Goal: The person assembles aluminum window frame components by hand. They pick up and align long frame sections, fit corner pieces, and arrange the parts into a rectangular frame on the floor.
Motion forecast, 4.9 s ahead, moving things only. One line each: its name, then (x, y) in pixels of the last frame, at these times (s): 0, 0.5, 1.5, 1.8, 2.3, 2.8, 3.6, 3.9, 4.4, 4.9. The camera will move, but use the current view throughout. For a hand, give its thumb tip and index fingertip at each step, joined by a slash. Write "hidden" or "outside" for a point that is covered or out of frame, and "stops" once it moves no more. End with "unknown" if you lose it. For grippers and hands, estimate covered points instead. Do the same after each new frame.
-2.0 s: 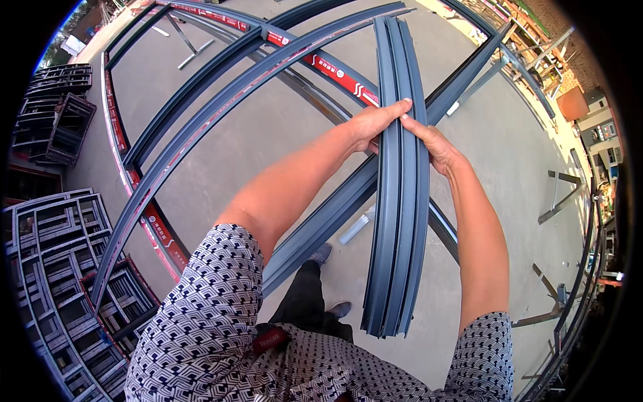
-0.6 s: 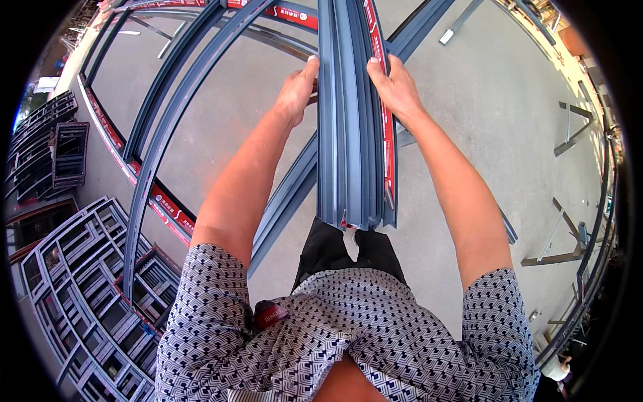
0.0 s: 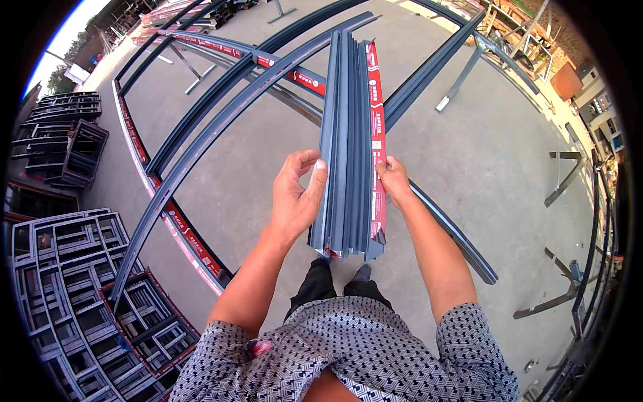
gray aluminum profile with red tape: (377, 146) (385, 152) (388, 180) (386, 170) (411, 154) (261, 129) (236, 163) (262, 150) (293, 139) (317, 144)
gray aluminum profile with red tape: hidden hidden hidden hidden hidden hidden (362, 154) (363, 143) (381, 146) (382, 156)
left hand: (325, 164)/(318, 156) (483, 379)/(503, 330) (313, 208)/(315, 210) (316, 208)/(314, 208) (325, 197)/(322, 193) (308, 157)/(297, 155) (247, 162)/(244, 156) (272, 165)/(270, 159) (300, 157)/(298, 155) (338, 154)/(321, 156)
right hand: (377, 159)/(374, 162) (385, 164)/(383, 167) (382, 160)/(378, 168) (376, 168)/(374, 172) (400, 185)/(400, 190) (317, 201)/(330, 195) (342, 175)/(364, 166) (354, 171)/(369, 169) (371, 172)/(377, 168) (371, 185)/(380, 181)

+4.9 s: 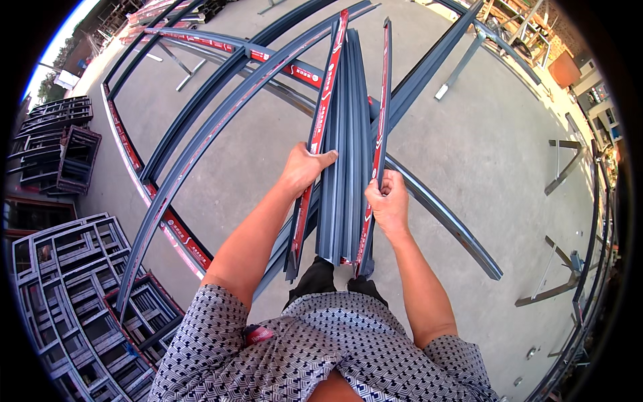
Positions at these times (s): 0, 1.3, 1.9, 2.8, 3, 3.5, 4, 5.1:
gray aluminum profile with red tape: (316, 143) (302, 165) (308, 147) (308, 148) (302, 147) (290, 150) (286, 160) (264, 167)
gray aluminum profile with red tape: (380, 153) (380, 185) (335, 155) (321, 154) (317, 152) (323, 151) (321, 152) (288, 159)
left hand: (337, 152)/(320, 154) (323, 152)/(317, 152) (323, 151)/(318, 148) (312, 137)/(321, 151) (306, 140)/(317, 154) (292, 143)/(309, 149) (281, 151)/(300, 154) (268, 165)/(274, 171)
right hand: (370, 180)/(378, 176) (373, 191)/(379, 185) (327, 178)/(339, 170) (312, 191)/(327, 176) (311, 194)/(326, 174) (318, 189)/(328, 174) (319, 196)/(327, 178) (294, 203)/(307, 179)

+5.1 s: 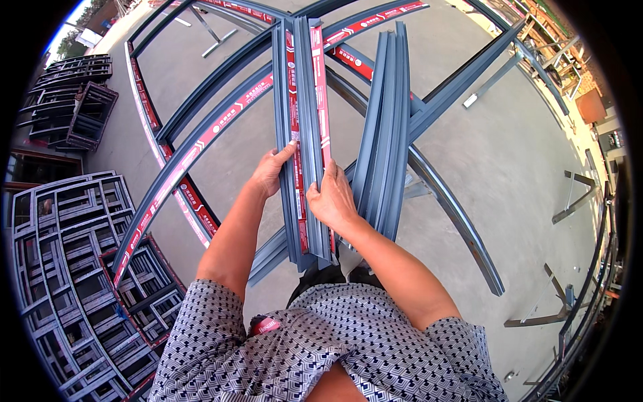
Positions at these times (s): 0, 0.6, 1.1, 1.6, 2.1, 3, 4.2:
bundle of gray aluminum strips: (388, 136) (388, 136) (373, 169) (373, 144) (375, 136) (370, 140) (363, 159)
gray aluminum profile with red tape: (288, 143) (282, 131) (282, 131) (282, 131) (282, 131) (282, 131) (280, 150)
thin gray aluminum strip: hidden hidden (395, 181) (389, 154) (396, 145) (417, 149) (367, 145)
left hand: (295, 141)/(298, 149) (287, 139)/(264, 126) (382, 171)/(341, 138) (377, 169)/(341, 140) (376, 170)/(344, 141) (370, 166)/(337, 142) (285, 167)/(262, 165)
right hand: (316, 185)/(332, 162) (413, 166)/(420, 161) (388, 173)/(387, 184) (379, 180)/(387, 191) (392, 180)/(393, 188) (414, 183)/(411, 179) (371, 186)/(375, 163)

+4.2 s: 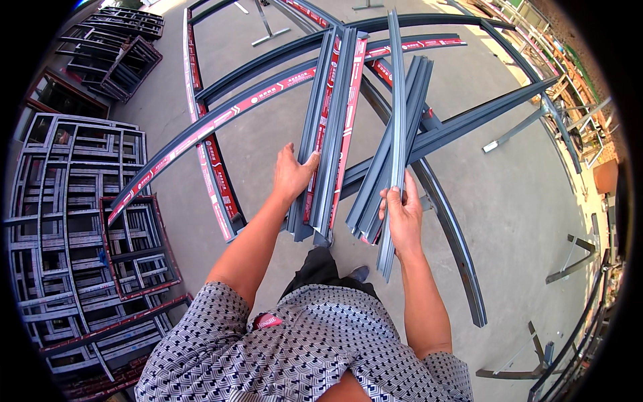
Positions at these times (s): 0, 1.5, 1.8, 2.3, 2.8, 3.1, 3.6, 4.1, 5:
gray aluminum profile with red tape: (313, 136) (323, 157) (324, 156) (329, 152) (332, 128) (331, 127) (319, 104) (334, 120) (432, 237)
gray aluminum profile with red tape: (339, 136) (369, 161) (367, 159) (361, 156) (362, 136) (360, 135) (354, 115) (370, 130) (453, 263)
thin gray aluminum strip: (398, 146) hidden hidden hidden hidden (364, 124) (359, 109) (390, 146) (474, 306)
left hand: (314, 151)/(292, 145) (322, 137)/(326, 150) (327, 135)/(330, 148) (334, 122)/(347, 136) (341, 116)/(355, 133) (343, 122)/(353, 134) (334, 118)/(344, 117) (355, 188)/(362, 157) (403, 306)/(418, 293)
right hand: (393, 182)/(400, 165) (352, 164)/(376, 153) (342, 171)/(371, 151) (332, 153)/(365, 153) (333, 152)/(358, 154) (331, 156)/(356, 153) (317, 154)/(352, 138) (350, 186)/(385, 146) (411, 307)/(420, 296)

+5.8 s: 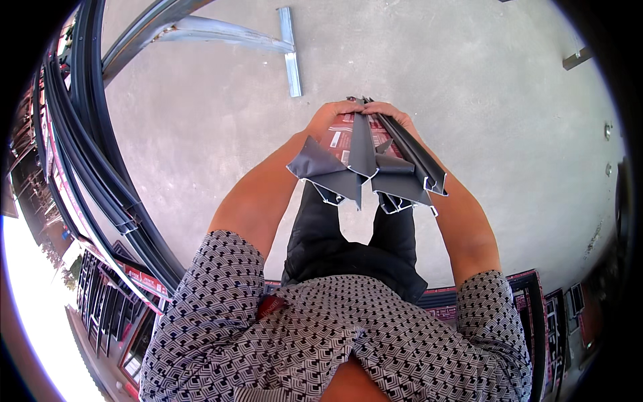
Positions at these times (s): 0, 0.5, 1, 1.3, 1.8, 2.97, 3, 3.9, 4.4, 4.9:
gray aluminum profile with red tape: (332, 161) (340, 140) (343, 120) (352, 100) (363, 82) (359, 112) (359, 113) (362, 115) (353, 104) (352, 91)
gray aluminum profile with red tape: (390, 166) (393, 150) (399, 131) (401, 110) (408, 90) (404, 124) (404, 126) (408, 127) (403, 115) (402, 100)
thin gray aluminum strip: (420, 161) (420, 151) (426, 135) (430, 116) (436, 96) (428, 122) (429, 123) (432, 126) (436, 121) (437, 110)
left hand: (358, 116)/(364, 110) (363, 126)/(371, 109) (365, 126)/(376, 105) (378, 117)/(379, 92) (391, 100)/(390, 82) (377, 126)/(387, 111) (379, 127)/(388, 112) (375, 131)/(389, 112) (373, 118)/(381, 101) (379, 108)/(379, 92)
right hand: (372, 132)/(368, 111) (378, 127)/(375, 104) (382, 131)/(379, 103) (382, 120)/(386, 97) (388, 106)/(395, 95) (390, 134)/(386, 110) (391, 135)/(387, 110) (390, 137)/(386, 111) (392, 126)/(393, 106) (391, 115)/(395, 97)

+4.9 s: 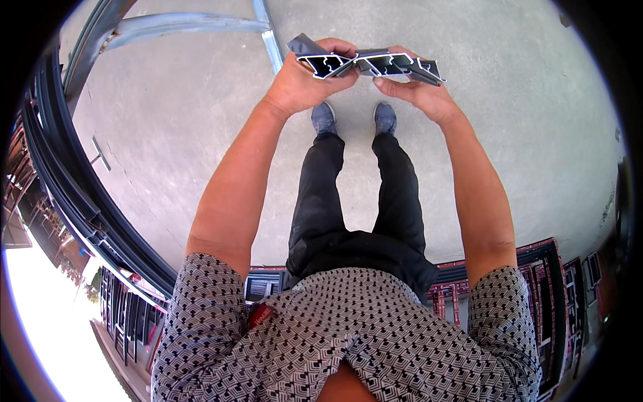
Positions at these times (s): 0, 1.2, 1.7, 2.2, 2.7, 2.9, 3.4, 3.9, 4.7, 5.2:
gray aluminum profile with red tape: (323, 62) (318, 52) (317, 50) (324, 57) (327, 49) (325, 46) (321, 64) (341, 47) (306, 55) (302, 56)
gray aluminum profile with red tape: (384, 64) (378, 51) (378, 52) (383, 61) (387, 49) (387, 50) (387, 64) (382, 33) (327, 39) (319, 39)
thin gray aluminum strip: (427, 70) (423, 62) (425, 71) (431, 75) (429, 58) (425, 55) (421, 49) (402, 10) (362, 21) (361, 40)
left hand: (357, 76)/(355, 58) (352, 65)/(346, 47) (350, 65)/(347, 48) (348, 73)/(350, 56) (353, 68)/(350, 52) (350, 68)/(352, 52) (325, 86)/(342, 72) (345, 75)/(352, 29) (351, 73)/(323, 20) (344, 75)/(319, 26)
right hand: (374, 83)/(376, 61) (371, 69)/(378, 54) (375, 75)/(381, 67) (380, 82)/(386, 70) (369, 72)/(374, 50) (369, 74)/(375, 60) (386, 79)/(364, 63) (363, 40)/(352, 25) (345, 40)/(330, 28) (340, 55)/(332, 35)

